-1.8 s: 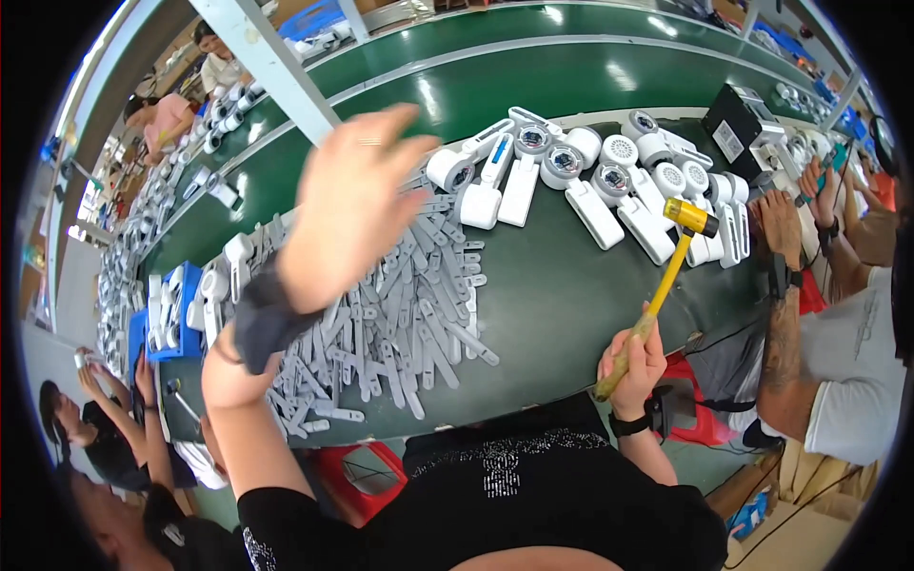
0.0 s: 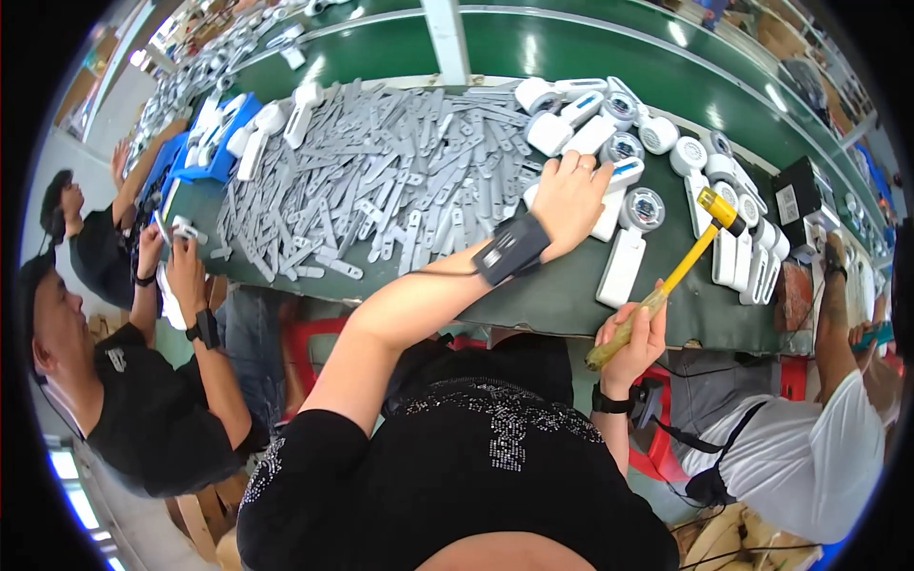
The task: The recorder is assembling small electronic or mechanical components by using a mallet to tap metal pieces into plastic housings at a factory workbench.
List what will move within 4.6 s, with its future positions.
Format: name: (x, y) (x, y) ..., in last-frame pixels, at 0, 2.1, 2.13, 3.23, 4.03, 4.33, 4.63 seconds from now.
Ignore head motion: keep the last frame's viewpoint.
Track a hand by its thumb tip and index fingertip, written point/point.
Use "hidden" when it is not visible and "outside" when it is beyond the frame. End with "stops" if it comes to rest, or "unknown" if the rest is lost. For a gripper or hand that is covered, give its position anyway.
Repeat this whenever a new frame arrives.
yellow mallet: (695, 253) (670, 239) (670, 237) (577, 284) (580, 289) (599, 274) (593, 299)
white handheld fan: (588, 186) (537, 260) (537, 260) (540, 261) (541, 262) (541, 265) (550, 271)
gray cover strip: hidden (509, 172) (521, 196) (518, 266) (519, 269) (517, 271) (530, 274)
left hand: (596, 203)/(609, 165) (483, 189)/(491, 170) (491, 207)/(499, 187) (516, 271)/(522, 252) (517, 269)/(518, 260) (512, 289)/(500, 268) (526, 290)/(518, 271)
right hand: (642, 307)/(656, 278) (626, 302)/(639, 276) (626, 301)/(639, 274) (590, 372)/(601, 332) (602, 366)/(613, 328) (600, 375)/(612, 334) (597, 391)/(611, 353)

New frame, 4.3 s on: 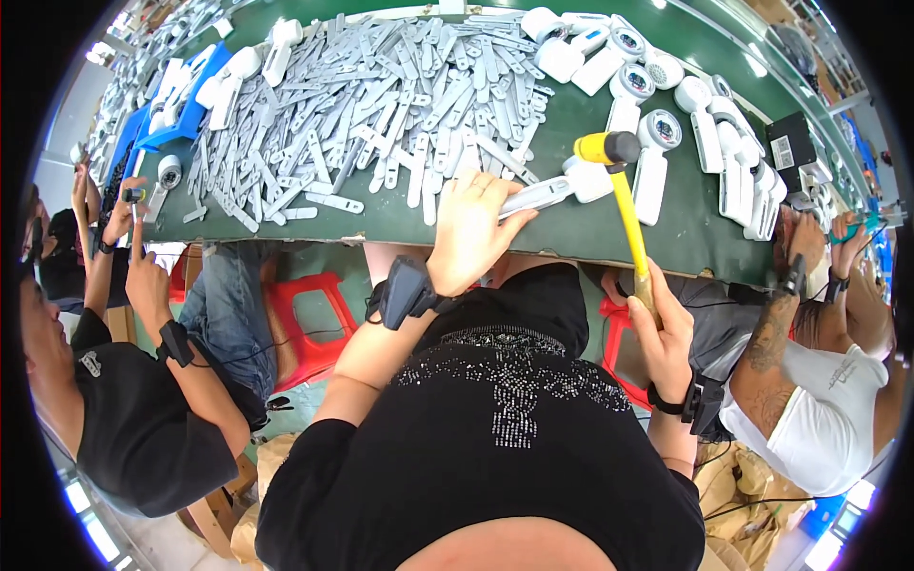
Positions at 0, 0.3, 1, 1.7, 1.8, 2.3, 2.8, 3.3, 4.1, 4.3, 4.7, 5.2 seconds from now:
yellow mallet: (623, 197) (619, 221) (582, 231) (573, 237) (584, 235) (581, 226) (661, 206) (626, 192) (572, 168) (567, 171) (567, 163) (569, 162)
left hand: (529, 215)/(516, 193) (545, 216)/(535, 195) (534, 221)/(504, 161) (533, 224)/(504, 162) (536, 226)/(508, 167) (537, 221)/(529, 193) (517, 191)/(534, 184) (281, 148)/(265, 143) (240, 125)/(219, 118) (232, 134)/(209, 144) (250, 128)/(231, 130) (213, 134)/(210, 140)
right hand: (629, 301)/(639, 258) (628, 318)/(641, 277) (602, 322)/(608, 280) (597, 330)/(604, 287) (608, 327)/(616, 287) (605, 317)/(610, 279) (637, 292)/(651, 260) (610, 276)/(624, 241) (573, 252)/(582, 217) (565, 248)/(577, 212) (565, 240)/(576, 205) (563, 240)/(575, 208)

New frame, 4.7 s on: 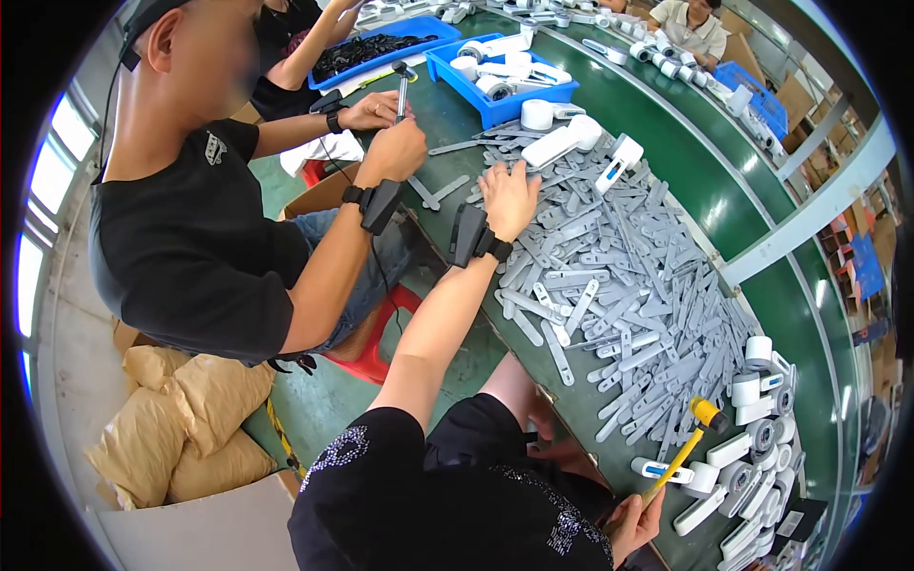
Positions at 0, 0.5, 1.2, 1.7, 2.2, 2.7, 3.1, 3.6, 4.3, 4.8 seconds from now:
yellow mallet: (684, 453) (686, 453) (687, 451) (686, 448) (684, 447) (690, 468) (687, 491) (682, 499) (680, 504) (661, 496)
gray cover strip: hidden hidden hidden hidden (648, 388) (673, 421) (666, 441) (666, 452) (663, 460) (663, 469)
left hand: (534, 182)/(519, 162) (494, 136)/(486, 136) (479, 135)/(460, 136) (595, 198)/(587, 182) (660, 398)/(644, 381) (656, 426)/(663, 416) (673, 453)/(669, 441) (660, 452)/(666, 444) (655, 463)/(671, 448) (653, 470)/(673, 456)
right hand: (636, 497)/(661, 480) (635, 496)/(658, 480) (640, 494)/(664, 476) (639, 494)/(663, 475) (636, 494)/(659, 474) (632, 513)/(657, 493) (627, 533)/(656, 515) (623, 539)/(651, 524) (622, 544)/(650, 529) (612, 546)/(641, 529)

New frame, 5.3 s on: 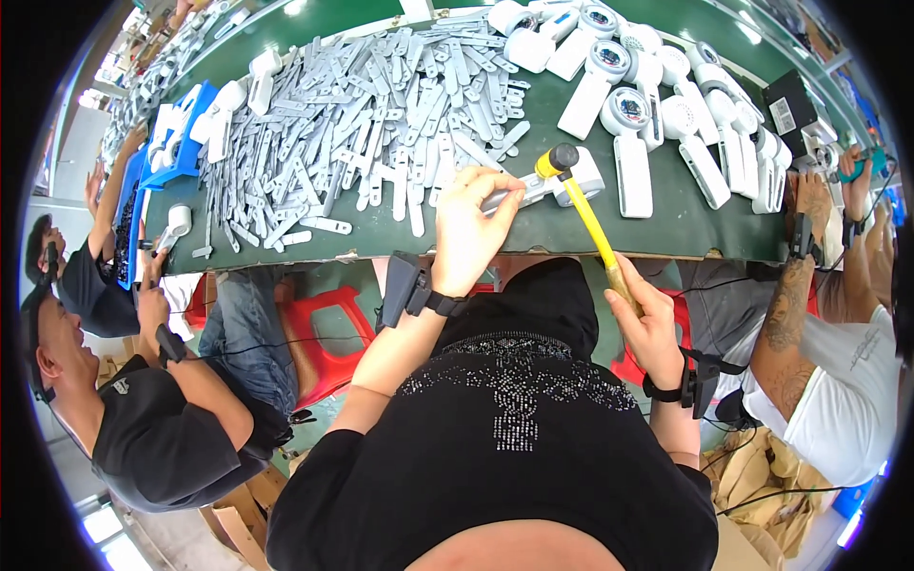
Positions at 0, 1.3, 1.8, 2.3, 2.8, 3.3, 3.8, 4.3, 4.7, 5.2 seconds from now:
yellow mallet: (583, 208) (566, 220) (532, 230) (515, 236) (573, 221) (552, 217) (617, 180) (625, 176) (649, 172) (669, 191)
white handheld fan: (546, 186) (539, 186) (536, 187) (533, 184) (534, 189) (528, 179) (377, 31) outside (311, 8) (311, 8)
white handheld fan: hidden hidden hidden hidden hidden hidden (545, 143) (545, 143) (536, 138) (578, 139)
gray cover strip: (517, 191) (502, 198) (516, 191) (513, 188) (507, 199) (496, 190) (371, 60) hidden hidden hidden
left hand: (517, 194)/(517, 187) (505, 212)/(492, 196) (508, 215)/(483, 173) (511, 211)/(478, 165) (509, 212)/(483, 167) (497, 202)/(485, 178) (339, 61)/(361, 63) outside (588, 156)/(605, 118) (585, 195)/(599, 179)
right hand: (611, 295)/(616, 252) (608, 311)/(614, 266) (588, 315)/(589, 270) (574, 315)/(570, 269) (606, 306)/(608, 266) (591, 310)/(593, 267) (614, 265)/(623, 227) (614, 260)/(625, 224) (627, 255)/(639, 222) (639, 275)/(652, 241)

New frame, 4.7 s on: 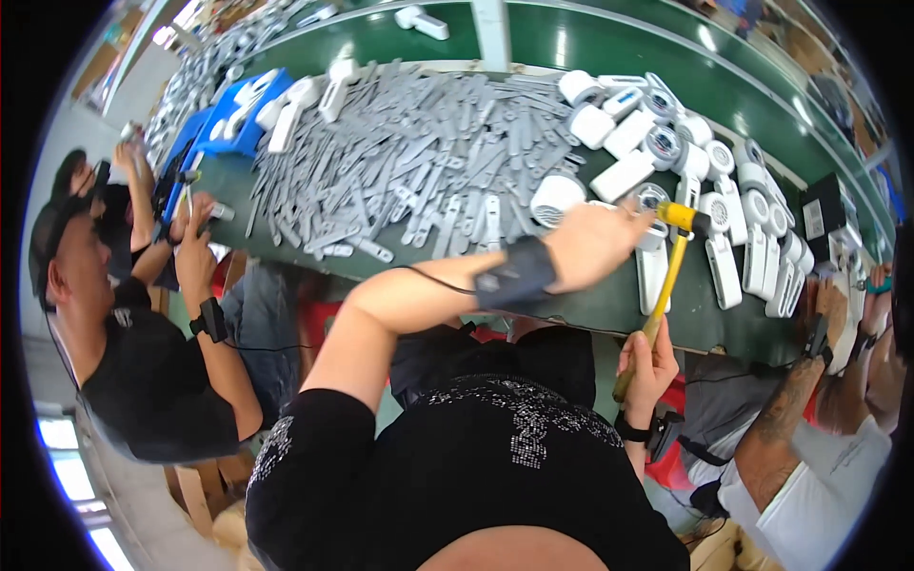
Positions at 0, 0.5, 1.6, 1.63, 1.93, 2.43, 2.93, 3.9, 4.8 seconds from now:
yellow mallet: (674, 263) (688, 284) (647, 244) (648, 244) (652, 256) (667, 296) (625, 304) (627, 302) (604, 311)
white handheld fan: (578, 211) (616, 221) (591, 273) stops
gray cover strip: hidden hidden (347, 232) (347, 230) (406, 221) (578, 274) (578, 273) (579, 275) (559, 275)
left hand: (621, 240)/(644, 207) (611, 275)/(626, 263) (349, 239)/(344, 227) (348, 234)/(345, 224) (408, 229)/(406, 213) (569, 281)/(581, 259) (568, 279)/(578, 258) (573, 282)/(575, 273) (555, 293)/(547, 241)
right hand: (638, 336)/(655, 308) (644, 357)/(663, 327) (622, 326)/(637, 291) (621, 325)/(637, 291) (617, 342)/(635, 304) (625, 378)/(647, 345) (619, 388)/(637, 355) (634, 390)/(652, 353) (610, 399)/(625, 361)

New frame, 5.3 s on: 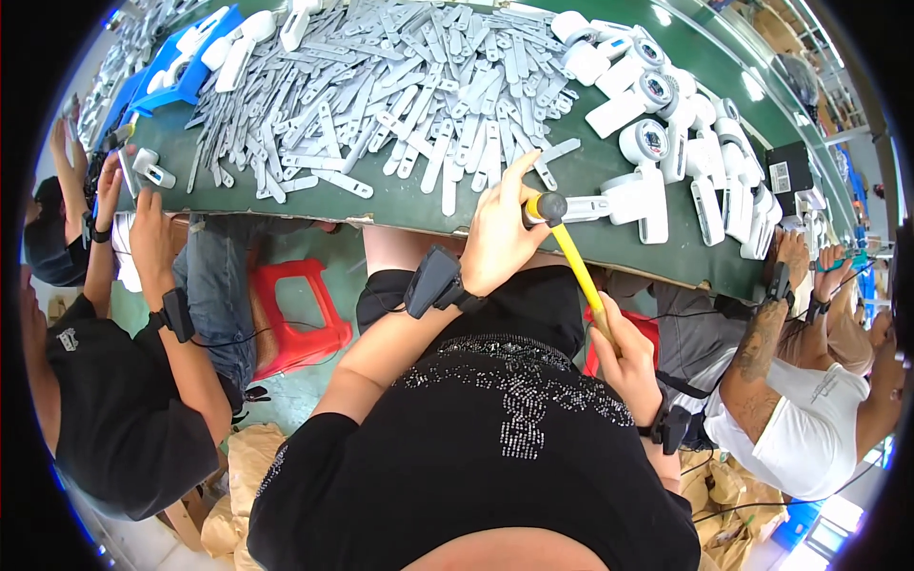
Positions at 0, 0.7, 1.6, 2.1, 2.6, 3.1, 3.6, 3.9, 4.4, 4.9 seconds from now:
yellow mallet: (568, 250) (565, 242) (647, 225) (656, 218) (641, 203) (636, 194) (640, 188) (641, 189) (634, 192) (630, 194)
left hand: (546, 226)/(532, 157) (545, 223)/(530, 157) (545, 209)/(533, 200) (264, 106)/(237, 104) (333, 76)/(311, 69) (299, 34)/(281, 28) (235, 96)/(222, 104) (243, 89)/(238, 90) (221, 101)/(222, 93) (219, 111)/(210, 124)
right hand: (599, 339)/(612, 299) (592, 332)/(602, 294) (629, 297)/(638, 270) (631, 289)/(644, 262) (623, 278)/(636, 247) (617, 271)/(630, 241) (621, 267)/(633, 236) (620, 267)/(632, 236) (611, 267)/(622, 237) (609, 267)/(622, 238)

